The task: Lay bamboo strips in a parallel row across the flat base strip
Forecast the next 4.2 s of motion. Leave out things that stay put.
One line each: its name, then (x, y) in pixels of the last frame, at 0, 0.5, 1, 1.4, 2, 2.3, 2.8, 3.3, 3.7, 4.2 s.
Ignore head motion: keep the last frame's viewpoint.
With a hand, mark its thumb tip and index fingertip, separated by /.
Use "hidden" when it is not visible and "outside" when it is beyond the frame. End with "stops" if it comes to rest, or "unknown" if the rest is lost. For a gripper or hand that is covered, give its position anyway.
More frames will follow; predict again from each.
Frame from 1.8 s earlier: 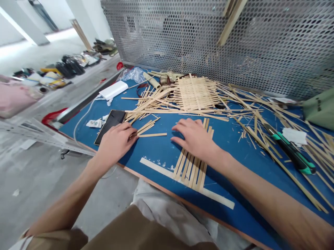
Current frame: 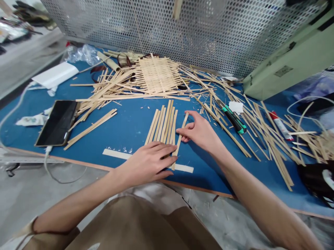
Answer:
right hand: (176, 130)/(181, 114) (180, 128)/(179, 114) (180, 127)/(181, 115) (179, 127)/(180, 115) (178, 127)/(179, 118) (176, 126)/(177, 117) stops

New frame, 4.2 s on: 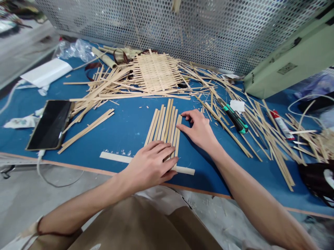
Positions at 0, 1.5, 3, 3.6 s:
small bunch of bamboo strips: (87, 130) (87, 130) (89, 128) (86, 123)
left hand: (175, 168)/(177, 161) (177, 188)/(179, 171) (96, 120)/(96, 125) (95, 116)/(95, 122)
right hand: (178, 124)/(179, 118) (178, 123)/(180, 117) (185, 115)/(188, 110) (187, 114)/(189, 111)

